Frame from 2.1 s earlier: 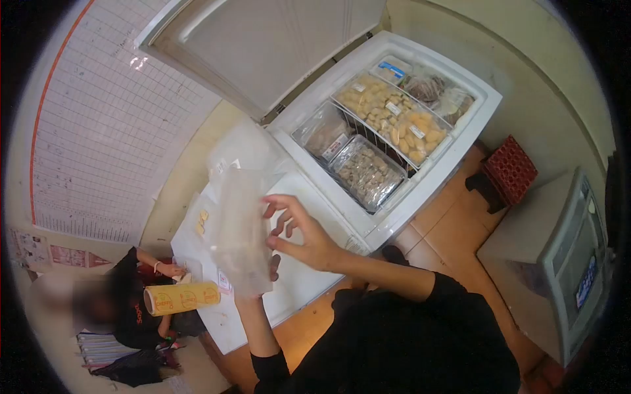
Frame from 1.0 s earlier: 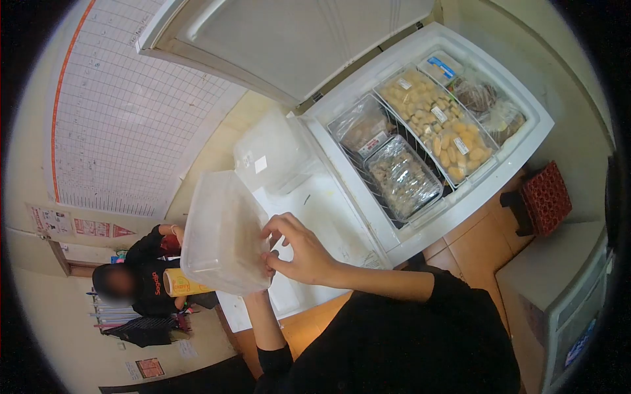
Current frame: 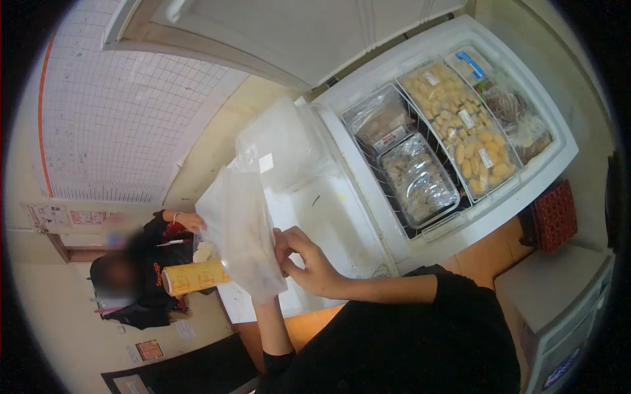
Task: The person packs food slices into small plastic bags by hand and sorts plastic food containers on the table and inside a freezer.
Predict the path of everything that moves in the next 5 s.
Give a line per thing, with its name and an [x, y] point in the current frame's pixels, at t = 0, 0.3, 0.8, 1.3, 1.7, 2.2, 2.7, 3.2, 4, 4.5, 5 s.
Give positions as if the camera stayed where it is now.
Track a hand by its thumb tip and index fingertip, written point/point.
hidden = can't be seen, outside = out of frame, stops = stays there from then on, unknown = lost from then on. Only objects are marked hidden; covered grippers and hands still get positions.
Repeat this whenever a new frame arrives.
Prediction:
deep translucent container of food slices: [242, 232] [296, 229] [302, 222] [305, 227] [246, 239] [244, 232] [332, 220] [394, 208] [422, 196] [422, 199] [407, 217]
empty clear shallow plastic tray: hidden [277, 291] [277, 291] [277, 291] [277, 291] [277, 291] [277, 291] [277, 291] [277, 291] [277, 291] [255, 312]
left hand: [243, 251]/[258, 229] [268, 240]/[291, 225] [279, 238]/[300, 223] [286, 243]/[304, 232] [250, 249]/[279, 235] [252, 252]/[265, 241] [301, 248]/[320, 246] [359, 220]/[372, 224] [345, 243]/[357, 242] [330, 267]/[334, 263] [293, 306]/[283, 304]
right hand: [283, 263]/[274, 247] [298, 230]/[297, 214] [318, 220]/[310, 207] [310, 223]/[302, 216] [298, 259]/[302, 258] [296, 243]/[299, 252] [376, 214]/[370, 194] [424, 190]/[432, 220] [439, 177]/[454, 191] [437, 192]/[454, 184] [411, 189]/[419, 180]

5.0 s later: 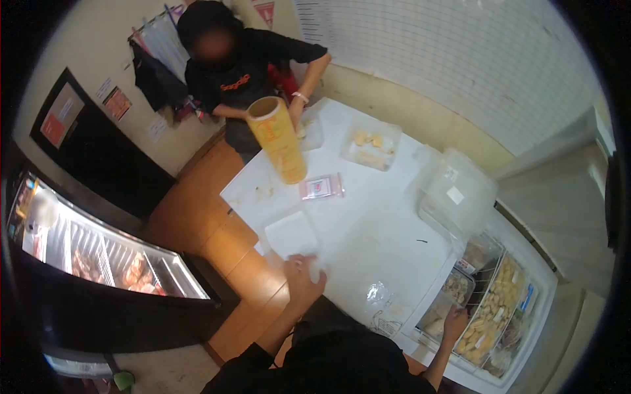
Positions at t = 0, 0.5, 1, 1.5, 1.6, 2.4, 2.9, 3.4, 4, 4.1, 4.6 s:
empty clear shallow plastic tray: [293, 238] [313, 249] [319, 246] [273, 228] [261, 230] [275, 232] [285, 212] [298, 220] [267, 226] [251, 224] [284, 214]
yellow cling film roll: [278, 140] [278, 140] [278, 140] [276, 142] [283, 145] [361, 204] [362, 222] [375, 221] stops
left hand: [327, 275]/[324, 264] [286, 273]/[293, 265] [290, 244]/[291, 243] [296, 257]/[293, 249] [297, 260]/[289, 253] [259, 252]/[255, 250] [253, 232]/[257, 229] [286, 258]/[285, 254] [227, 251]/[230, 253] [228, 246]/[230, 248] [278, 243]/[281, 232]
right hand: [453, 307]/[459, 308] [385, 260]/[380, 244] [388, 240]/[385, 232] [247, 134]/[253, 112] [252, 129]/[260, 110] [351, 174]/[371, 189] [361, 222]/[377, 220] [288, 251]/[295, 237] [344, 274]/[351, 281] [357, 286]/[362, 292] [421, 251]/[423, 250]

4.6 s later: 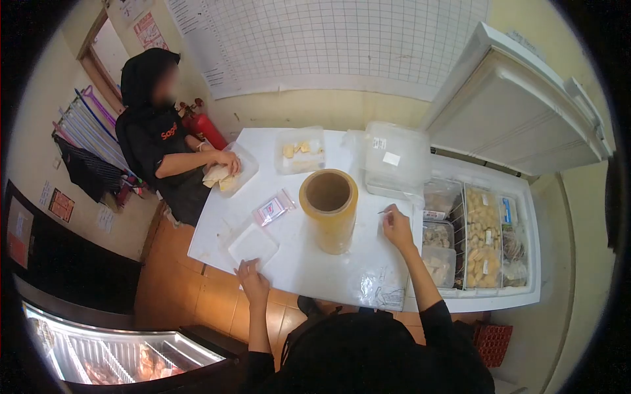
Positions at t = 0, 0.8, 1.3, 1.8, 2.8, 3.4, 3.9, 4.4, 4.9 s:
yellow cling film roll: [330, 209] [330, 209] [330, 209] [334, 212] [413, 202] [404, 202] [414, 205] stops
pack of small zip bags: [273, 208] [273, 208] [273, 208] [273, 208] [273, 208] [281, 203] [294, 218] [301, 224] [293, 223]
left hand: [258, 273]/[257, 262] [296, 251]/[298, 243] [301, 256]/[304, 250] [339, 250]/[321, 218] [396, 238]/[382, 202] [286, 216]/[271, 191] [295, 233]/[298, 208] [301, 237]/[306, 211] [295, 177]/[294, 165]
right hand: [386, 218]/[387, 217] [368, 205]/[368, 202] [400, 146]/[395, 136] [403, 144]/[400, 138] [404, 197]/[411, 187] [322, 210]/[321, 202] [312, 216]/[311, 214] [313, 226]/[317, 226] [309, 226]/[317, 226]

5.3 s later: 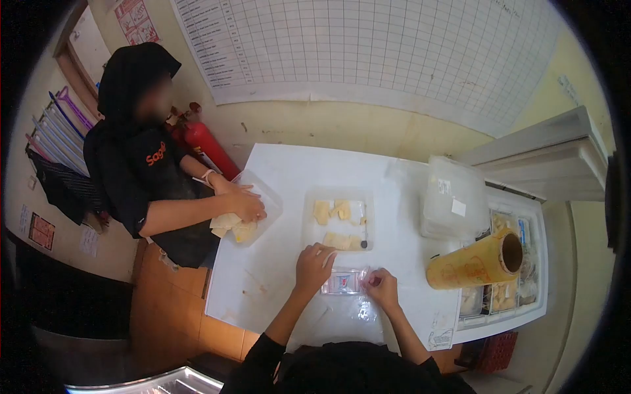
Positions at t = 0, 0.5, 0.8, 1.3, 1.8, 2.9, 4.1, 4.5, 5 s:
clear container with a few food slices: [338, 221] [332, 237] stops
small clear zip bag: [317, 298] [318, 300] [343, 300] [345, 311] [355, 317] [349, 328] stops
left hand: [333, 256]/[332, 250] [325, 276]/[324, 269] [341, 289]/[349, 289] [341, 304]/[341, 303] [356, 317]/[348, 313] [351, 330]/[347, 329] [345, 333]/[345, 337] [351, 332]/[345, 331] [346, 329]/[336, 332]
right hand: [363, 283]/[371, 283] [381, 277]/[383, 274] [352, 305]/[352, 300] [349, 310]/[350, 308] [355, 320]/[354, 321] [348, 326]/[355, 328] [347, 330]/[349, 337] [345, 322]/[355, 331] [347, 326]/[353, 329]

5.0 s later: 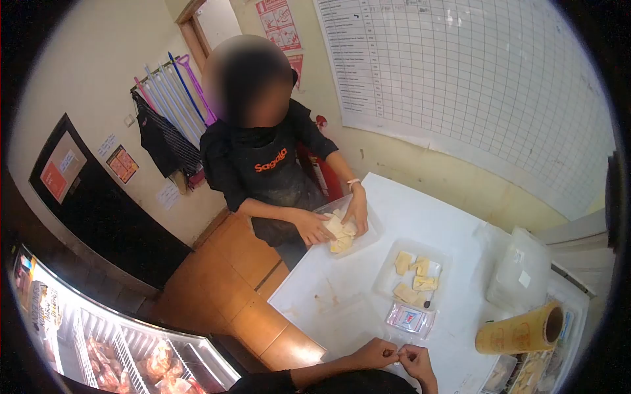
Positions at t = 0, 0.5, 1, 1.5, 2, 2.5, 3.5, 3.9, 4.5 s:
small clear zip bag: [398, 356] [397, 362] [395, 369] [395, 362] [407, 345] [410, 341] [380, 325] [379, 325] [386, 310]
left hand: [396, 357]/[386, 357] [396, 360]/[386, 366] [394, 372]/[387, 376] [391, 359]/[378, 361] [392, 358]/[411, 326] [404, 354]/[414, 332] [382, 319]/[375, 310] [379, 317]/[372, 313] [391, 314]/[383, 283]
right hand: [397, 355]/[400, 360] [393, 363]/[400, 367] [394, 368]/[396, 376] [404, 359]/[408, 364] [423, 344]/[427, 351] [412, 340]/[416, 348] [406, 296]/[410, 291] [414, 298]/[408, 289] [411, 311]/[410, 301]

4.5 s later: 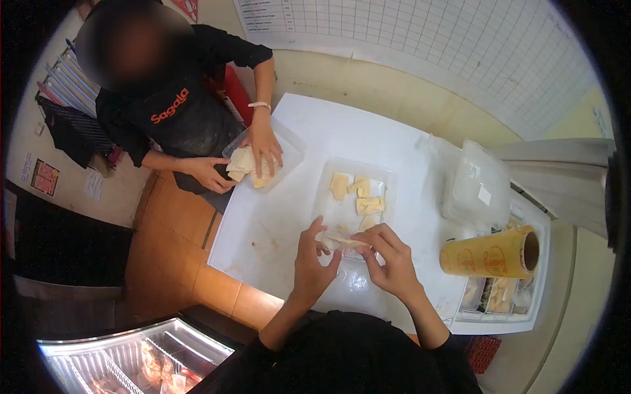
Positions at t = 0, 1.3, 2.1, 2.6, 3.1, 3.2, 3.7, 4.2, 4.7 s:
small clear zip bag: [331, 249] [336, 254] [341, 263] [336, 270] [334, 266] [338, 266] [335, 272] [332, 285] [338, 291]
pale yellow food slice: [343, 239] [338, 245] [340, 266] [336, 274] [333, 267] [337, 268] [334, 274] [330, 288] [338, 293]
left hand: [340, 252]/[319, 219] [346, 259]/[333, 230] [338, 262]/[334, 254] [334, 257]/[333, 259] [323, 255]/[323, 257] [330, 258]/[330, 259] [330, 266]/[332, 267] [327, 268]/[326, 268] [340, 273]/[337, 272]
right hand: [363, 249]/[358, 238] [340, 249]/[340, 245] [354, 259]/[349, 256] [343, 268]/[347, 265] [346, 269]/[349, 266] [349, 267]/[351, 263] [341, 274]/[345, 272] [348, 285]/[352, 281] [352, 283]/[354, 278]

